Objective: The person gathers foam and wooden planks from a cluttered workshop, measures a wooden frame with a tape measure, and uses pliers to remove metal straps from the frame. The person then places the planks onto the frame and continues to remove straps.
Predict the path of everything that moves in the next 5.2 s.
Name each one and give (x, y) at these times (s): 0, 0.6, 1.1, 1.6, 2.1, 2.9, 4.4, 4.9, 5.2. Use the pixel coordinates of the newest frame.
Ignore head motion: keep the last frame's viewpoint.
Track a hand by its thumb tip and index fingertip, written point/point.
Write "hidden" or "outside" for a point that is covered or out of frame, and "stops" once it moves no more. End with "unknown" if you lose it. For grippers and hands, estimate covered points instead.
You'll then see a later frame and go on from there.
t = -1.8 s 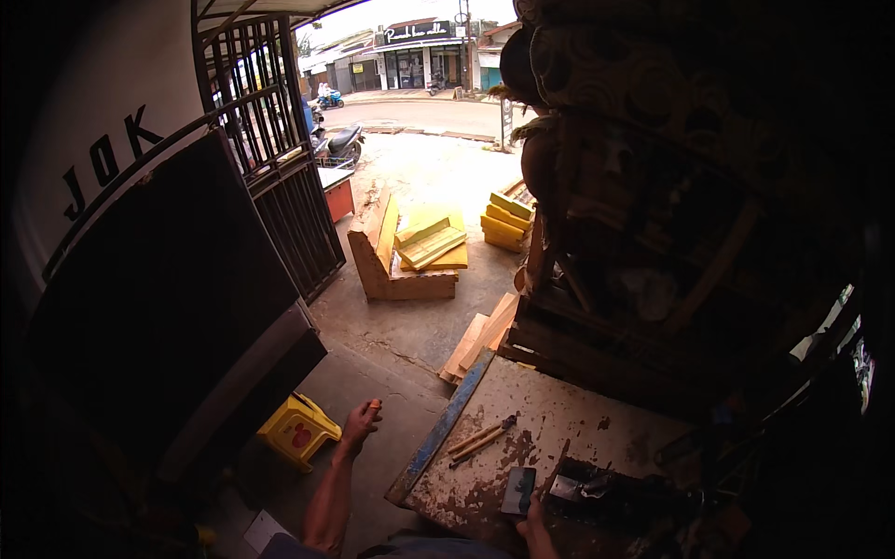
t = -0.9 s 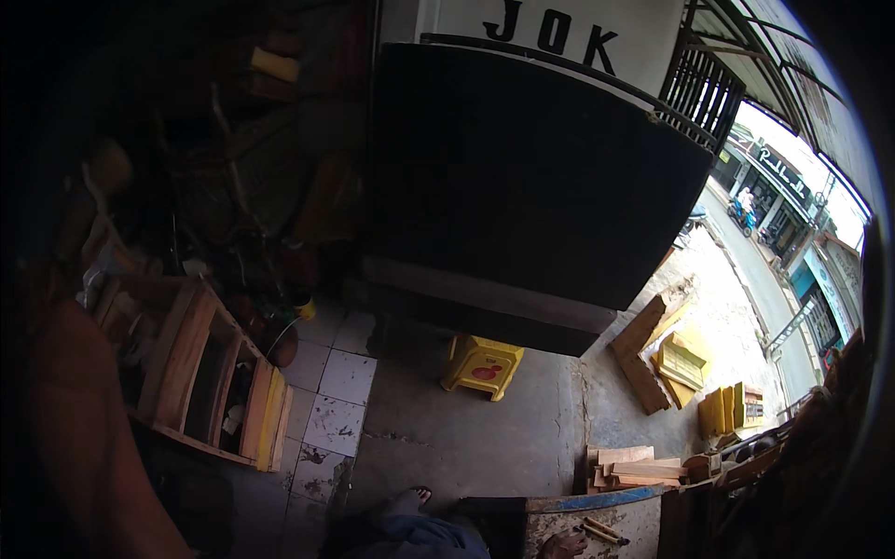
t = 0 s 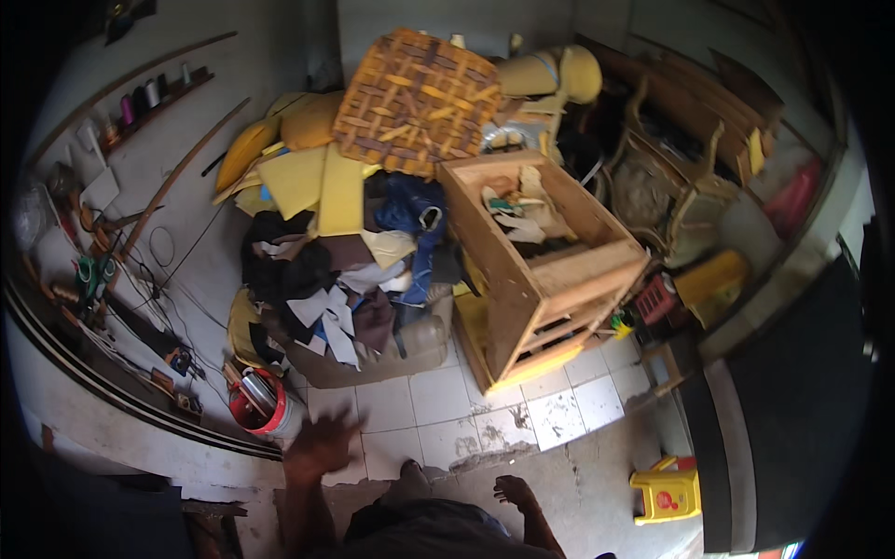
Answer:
dark blue fabric: (411, 217) (411, 217) (374, 238) (345, 246) (253, 242) (246, 217) stops
foam seat cushion with woven pattern: (417, 102) (417, 102) (417, 102) (417, 102) (417, 102) (417, 102) (418, 105) (434, 161) (487, 161)
beige upholstery scrap: hidden hidden hidden (367, 217) (288, 248) hidden hidden (256, 214) (256, 214)
white rectangular upholstery sheet: hidden hidden hidden hidden (368, 271) (318, 309) (321, 258) stops
left hand: (370, 416)/(364, 375) (331, 388)/(327, 366) (351, 279)/(349, 273) (321, 241)/(322, 236) (234, 239)/(234, 227) (266, 300)/(257, 296) (367, 122)/(363, 127) (425, 205)/(437, 194) (372, 140)/(377, 123)
right hand: (495, 479)/(492, 479) (408, 308)/(426, 297) (354, 277)/(365, 270) (320, 275)/(314, 274) (310, 269)/(325, 265) (307, 297)/(323, 287) (382, 254)/(390, 248) (451, 187)/(444, 183) (496, 171)/(512, 181)

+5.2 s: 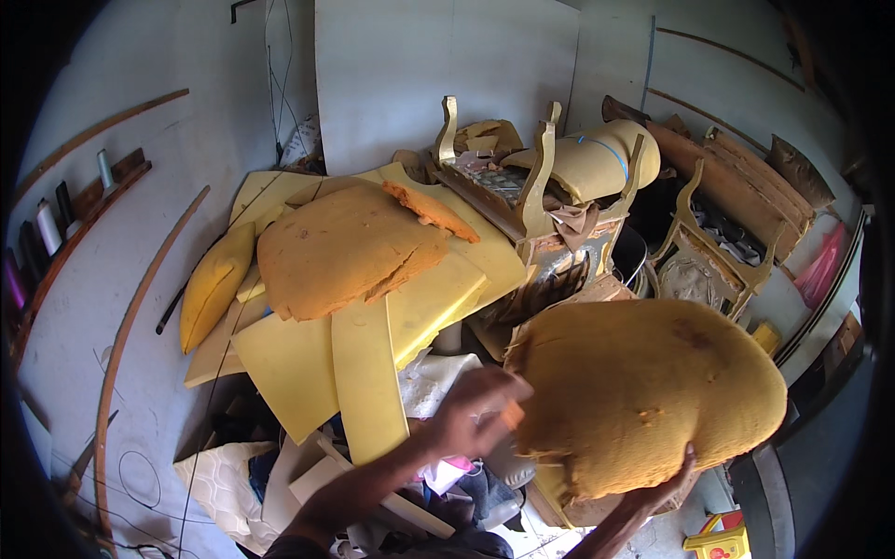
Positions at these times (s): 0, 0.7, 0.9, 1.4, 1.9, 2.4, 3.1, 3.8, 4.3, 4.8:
foam seat cushion with woven pattern: (643, 391) (644, 354) (644, 354) (644, 354) (644, 354) hidden hidden hidden hidden hidden
tan foam cushion with orange foam piece: (350, 247) (350, 247) (326, 249) (313, 153) (573, 296) (621, 336) (625, 352) stops
stack of yellow foam sheets: (371, 333) (371, 333) (371, 333) (371, 333) (371, 333) (371, 333) (406, 268) (393, 205) (367, 183) (344, 180)
left hand: (514, 415)/(523, 386) (452, 272)/(473, 238) (409, 240)/(414, 213) (325, 82)/(320, 48) (691, 398)/(712, 367) (678, 433)/(705, 407) (336, 353)/(313, 360) (335, 314)/(334, 299) (300, 214)/(291, 197) (293, 223)/(282, 197)
right hand: (694, 450)/(679, 425) (510, 472)/(504, 467) (509, 470)/(508, 462) (489, 437)/(484, 425) (688, 341)/(702, 351) (693, 426)/(693, 421) (442, 378)/(440, 371) (337, 235)/(352, 217) (474, 430)/(477, 426) (494, 459)/(495, 453)

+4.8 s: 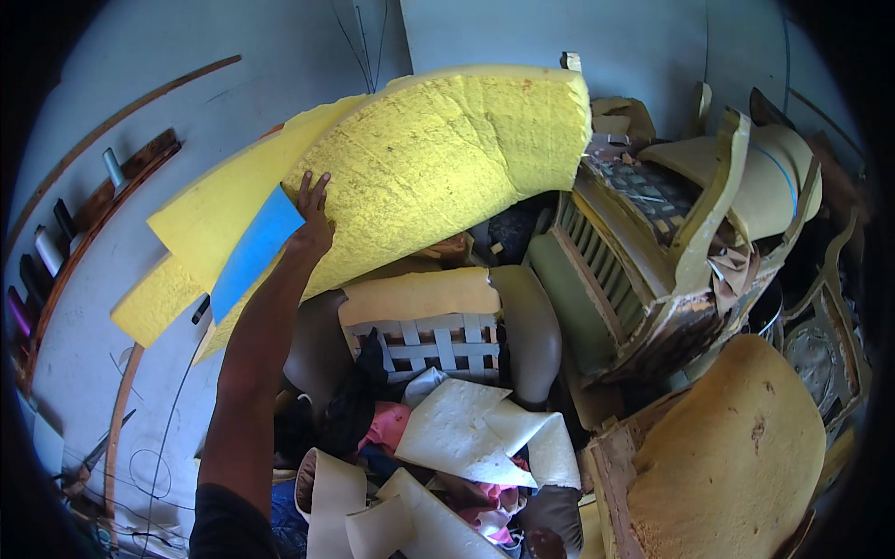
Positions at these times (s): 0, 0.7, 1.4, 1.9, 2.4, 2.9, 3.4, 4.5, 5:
stack of yellow foam sheets: (385, 182) (388, 177) (360, 233) (367, 236) (367, 186) (342, 213) (389, 277) stops
left hand: (334, 226)/(322, 191) (342, 199)/(316, 170) (352, 181)/(328, 153) (349, 192)/(324, 164) (353, 230)/(330, 193) (375, 325)/(360, 288) outside unknown
right hand: (533, 532)/(537, 524) (518, 349)/(550, 329) (529, 325)/(558, 306) (524, 321)/(553, 301) (517, 347)/(554, 318) outside outside unknown

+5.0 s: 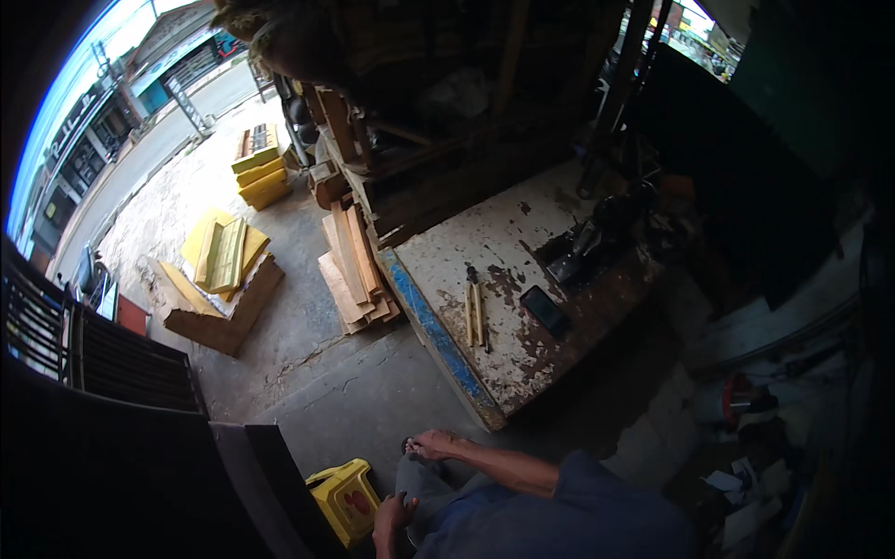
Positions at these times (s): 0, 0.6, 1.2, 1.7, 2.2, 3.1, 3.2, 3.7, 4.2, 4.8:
left hand: (417, 500)/(404, 493) (457, 398)/(448, 397) outside/(447, 558) outside outside outside outside outside outside outside
right hand: (417, 450)/(416, 444) (529, 419)/(527, 428) (458, 470)/(465, 470) outside outside unknown

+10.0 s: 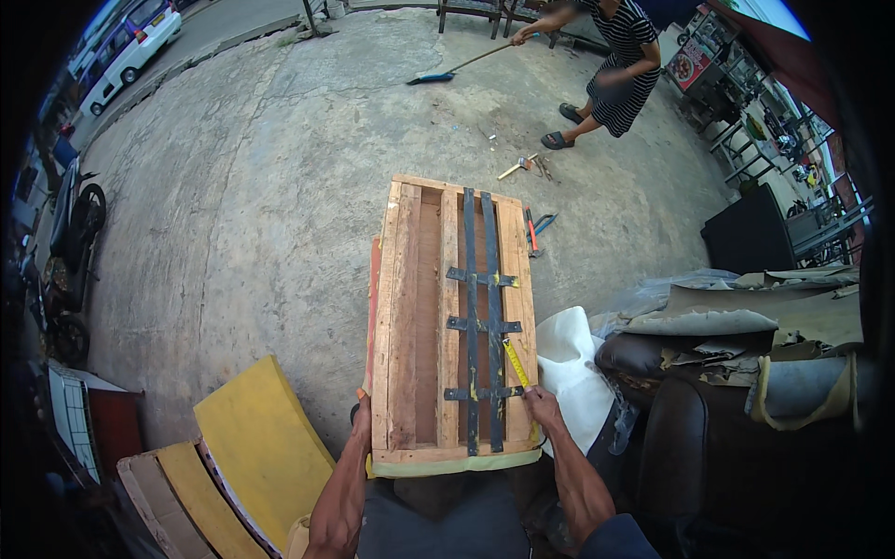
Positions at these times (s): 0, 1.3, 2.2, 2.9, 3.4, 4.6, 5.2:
tape measure with yellow blade: (527, 390) (511, 404) (521, 411) (523, 407) (516, 408) (501, 410) (536, 387)
wooden frame with black straps: (453, 321) (458, 317) (451, 343) (450, 342) hidden (452, 342) (434, 345)
left hand: (355, 388)/(381, 392) (497, 474)/(419, 434) (492, 458)/(419, 408) (491, 458)/(418, 407) unknown
right hand: (523, 386)/(519, 397) (511, 404)/(519, 399) (515, 422)/(528, 405) (519, 414)/(519, 402) (517, 414)/(516, 406) (497, 418)/(499, 402) (534, 391)/(531, 392)

